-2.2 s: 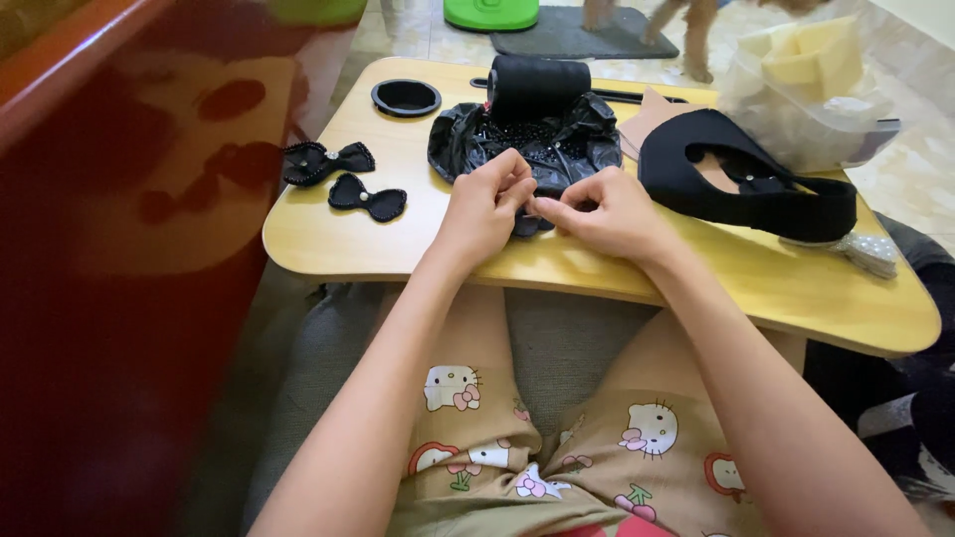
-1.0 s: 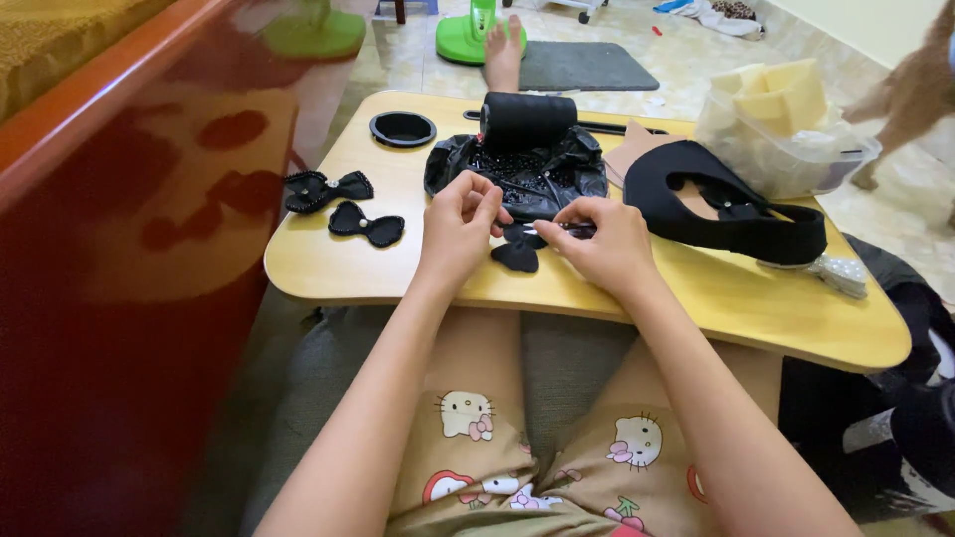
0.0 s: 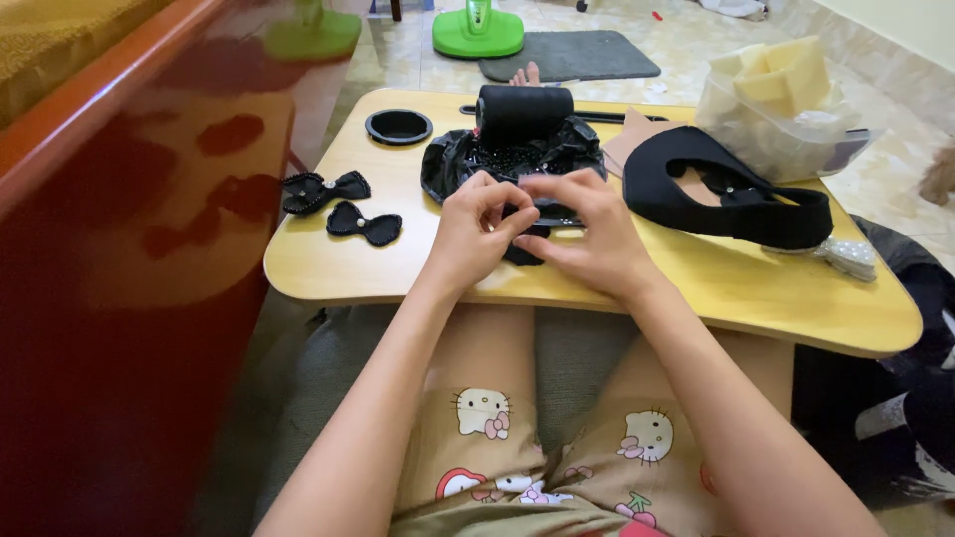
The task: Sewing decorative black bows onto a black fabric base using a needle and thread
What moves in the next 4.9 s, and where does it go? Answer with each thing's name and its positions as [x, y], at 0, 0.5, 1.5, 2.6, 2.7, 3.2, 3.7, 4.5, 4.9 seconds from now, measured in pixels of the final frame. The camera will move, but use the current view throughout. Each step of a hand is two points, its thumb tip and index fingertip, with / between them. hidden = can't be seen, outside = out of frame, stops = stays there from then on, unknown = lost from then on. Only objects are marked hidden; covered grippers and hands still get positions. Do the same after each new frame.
left hand: [536, 215]/[530, 213] [525, 206]/[517, 210] [524, 212]/[519, 212] [500, 194]/[500, 207] [493, 186]/[493, 208] [490, 189]/[492, 202] [390, 185]/[389, 184] [538, 213]/[530, 188] [527, 207]/[526, 195]
right hand: [521, 244]/[520, 187] [546, 202]/[547, 200] [575, 189]/[574, 194] [572, 196]/[573, 197] [568, 198]/[569, 199] [594, 188]/[589, 189] [626, 177]/[625, 175] [538, 201]/[535, 206] [527, 220]/[528, 216]

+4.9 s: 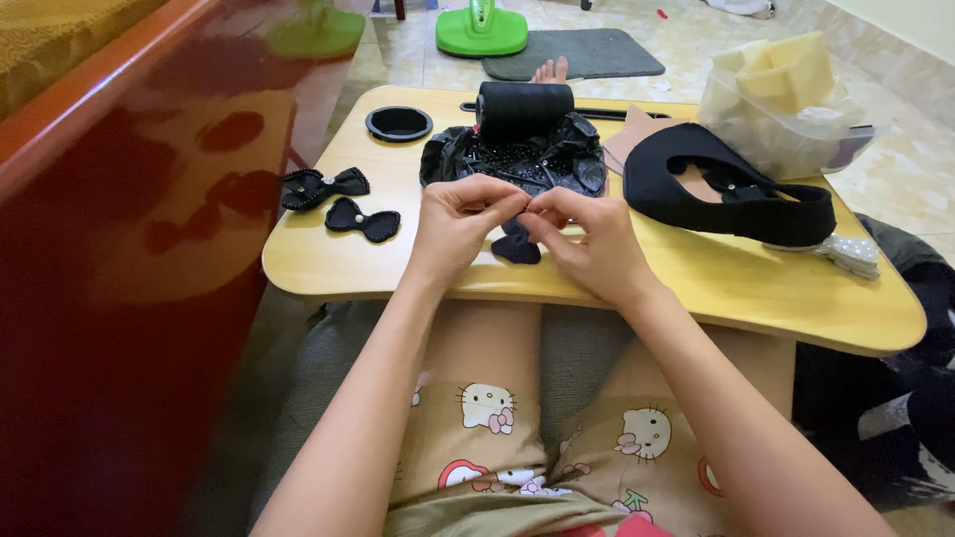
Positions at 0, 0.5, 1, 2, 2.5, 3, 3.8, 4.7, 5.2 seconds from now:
clear pen-like tool with red tip: hidden hidden hidden hidden hidden hidden [554, 168] [541, 178] [570, 155]
left hand: [525, 205]/[524, 193] [503, 192]/[507, 192] [506, 197]/[510, 193] [511, 201]/[512, 194] stops
right hand: [525, 219]/[526, 214] [584, 210]/[591, 212] [592, 216]/[601, 223] [595, 210]/[597, 211] [602, 204]/[604, 210] [606, 196]/[611, 191] [553, 181]/[546, 185] [562, 187]/[557, 161] [572, 172]/[583, 172]

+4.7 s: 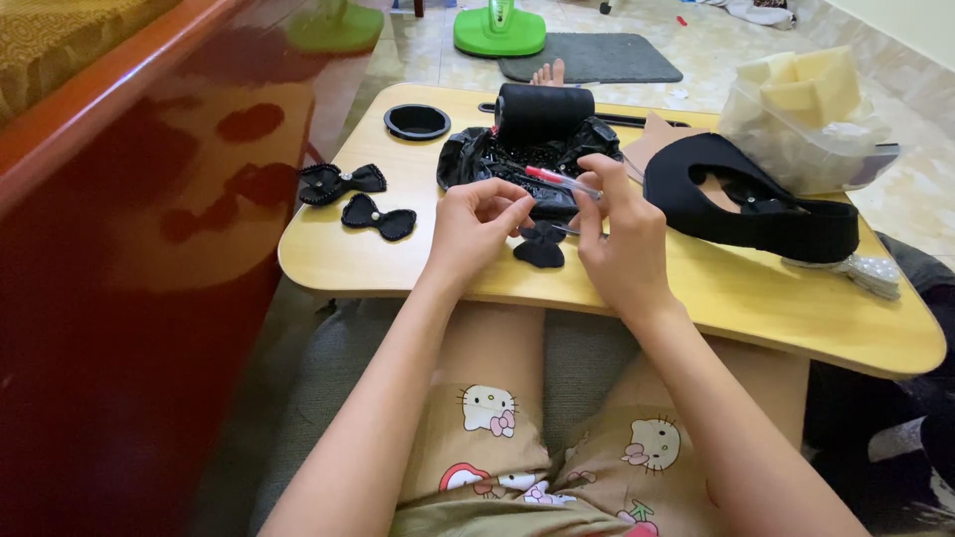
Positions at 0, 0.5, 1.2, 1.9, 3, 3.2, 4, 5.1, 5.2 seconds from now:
clear pen-like tool with red tip: [561, 180] [591, 159] [590, 161] [592, 161] [622, 151] [605, 155] [614, 163] hidden hidden
left hand: [530, 204]/[531, 198] [530, 204]/[531, 198] [530, 205]/[531, 199] [530, 205]/[531, 198] [531, 205]/[532, 199] [530, 208]/[531, 202] [529, 200]/[533, 195] [545, 240]/[544, 225] [546, 237]/[547, 221]
right hand: [581, 191]/[579, 164] [592, 176]/[603, 176] [589, 180]/[604, 179] [590, 180]/[605, 179] [614, 181]/[624, 145] [601, 186]/[607, 155] [611, 174]/[602, 153] [554, 225]/[549, 230] [552, 225]/[550, 227]

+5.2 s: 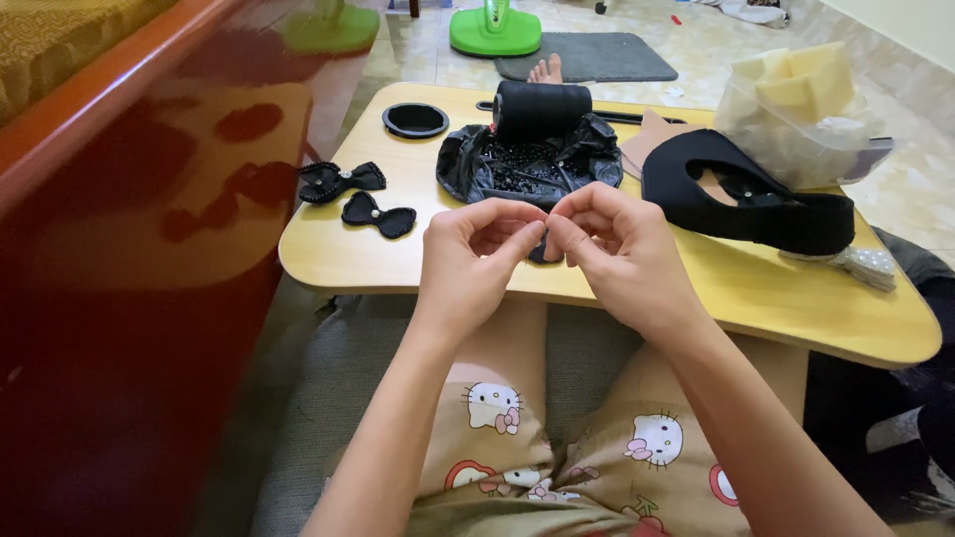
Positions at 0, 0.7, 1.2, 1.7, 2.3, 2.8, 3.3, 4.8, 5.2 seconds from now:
large black thread spool: [542, 110] [542, 110] [542, 110] [542, 110] [542, 110] [542, 110] [542, 110] [542, 110] [582, 77]
clear pen-like tool with red tip: hidden [599, 297] [604, 303] [616, 315] hidden hidden hidden hidden hidden
left hand: [543, 231]/[544, 215] [547, 227]/[546, 212] [549, 231]/[546, 214] [548, 238]/[545, 223] [541, 233]/[536, 227] [523, 191]/[520, 200] [488, 143]/[480, 139] [514, 72]/[498, 84] [593, 116]/[570, 137]
right hand: [549, 218]/[547, 220] [558, 223]/[557, 227] [555, 224]/[557, 228] [556, 229]/[556, 229] [552, 242]/[546, 239] [541, 216]/[537, 210] [625, 108]/[622, 109] [629, 135]/[619, 123] [640, 152]/[630, 141]

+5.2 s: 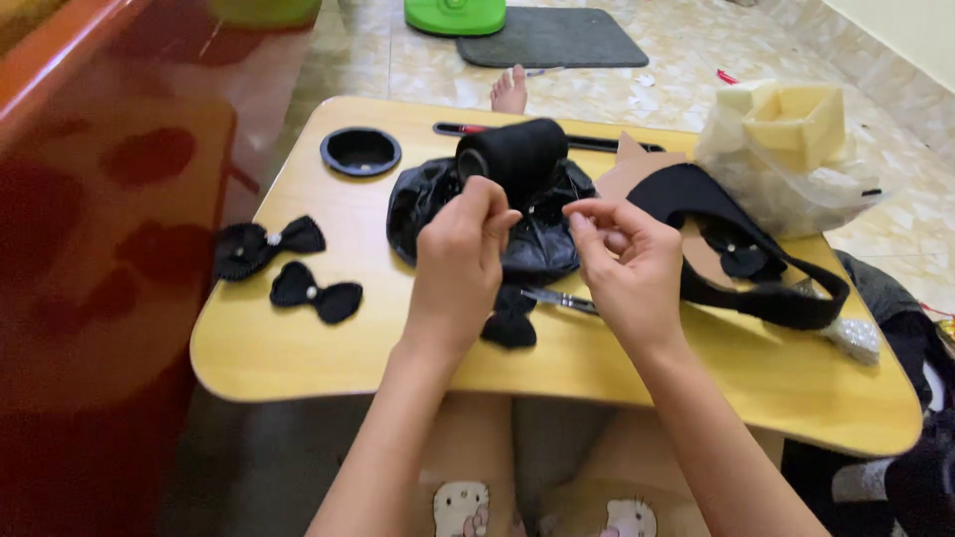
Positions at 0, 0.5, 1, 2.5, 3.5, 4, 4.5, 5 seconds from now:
large black thread spool: [513, 154] [500, 211] stops
clear pen-like tool with red tip: hidden hidden hidden [580, 276] hidden hidden [545, 326] [560, 327]
left hand: [524, 208]/[502, 227] [588, 318]/[555, 323] [559, 321]/[548, 329] [261, 274]/[260, 275] [227, 295]/[217, 288] [426, 300]/[417, 281] [475, 317]/[477, 306] [497, 342]/[486, 305]
right hand: [581, 221]/[570, 211] [573, 272]/[562, 260] [539, 319]/[520, 309] [559, 289]/[555, 298] [611, 271]/[600, 272] [527, 291]/[536, 276] [501, 317]/[505, 308] [517, 312]/[517, 312]

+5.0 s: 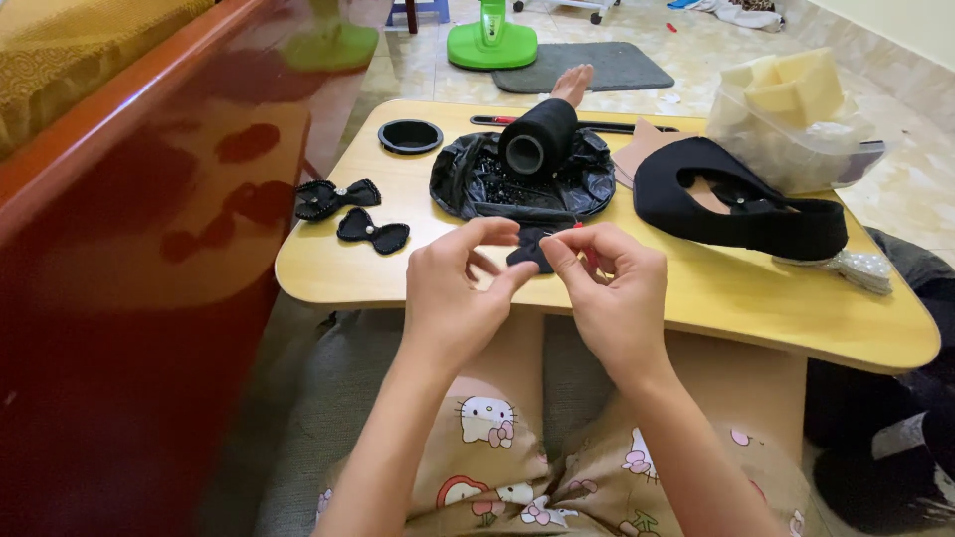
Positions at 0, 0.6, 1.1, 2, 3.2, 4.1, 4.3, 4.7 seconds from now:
clear pen-like tool with red tip: [589, 258] [572, 258] [560, 247] [569, 262] hidden hidden hidden hidden
left hand: [529, 269]/[519, 233] [516, 244]/[523, 247] [523, 277]/[519, 257] [520, 291]/[528, 282] [459, 262]/[466, 252] [499, 255]/[501, 238] [500, 256]/[502, 237] [507, 262]/[509, 245]
right hand: [549, 243]/[549, 243] [530, 248]/[528, 255] [529, 260]/[525, 266] [532, 263]/[532, 275] [556, 243]/[549, 240] [545, 240]/[536, 235] [527, 258]/[524, 248] [525, 260]/[523, 258]

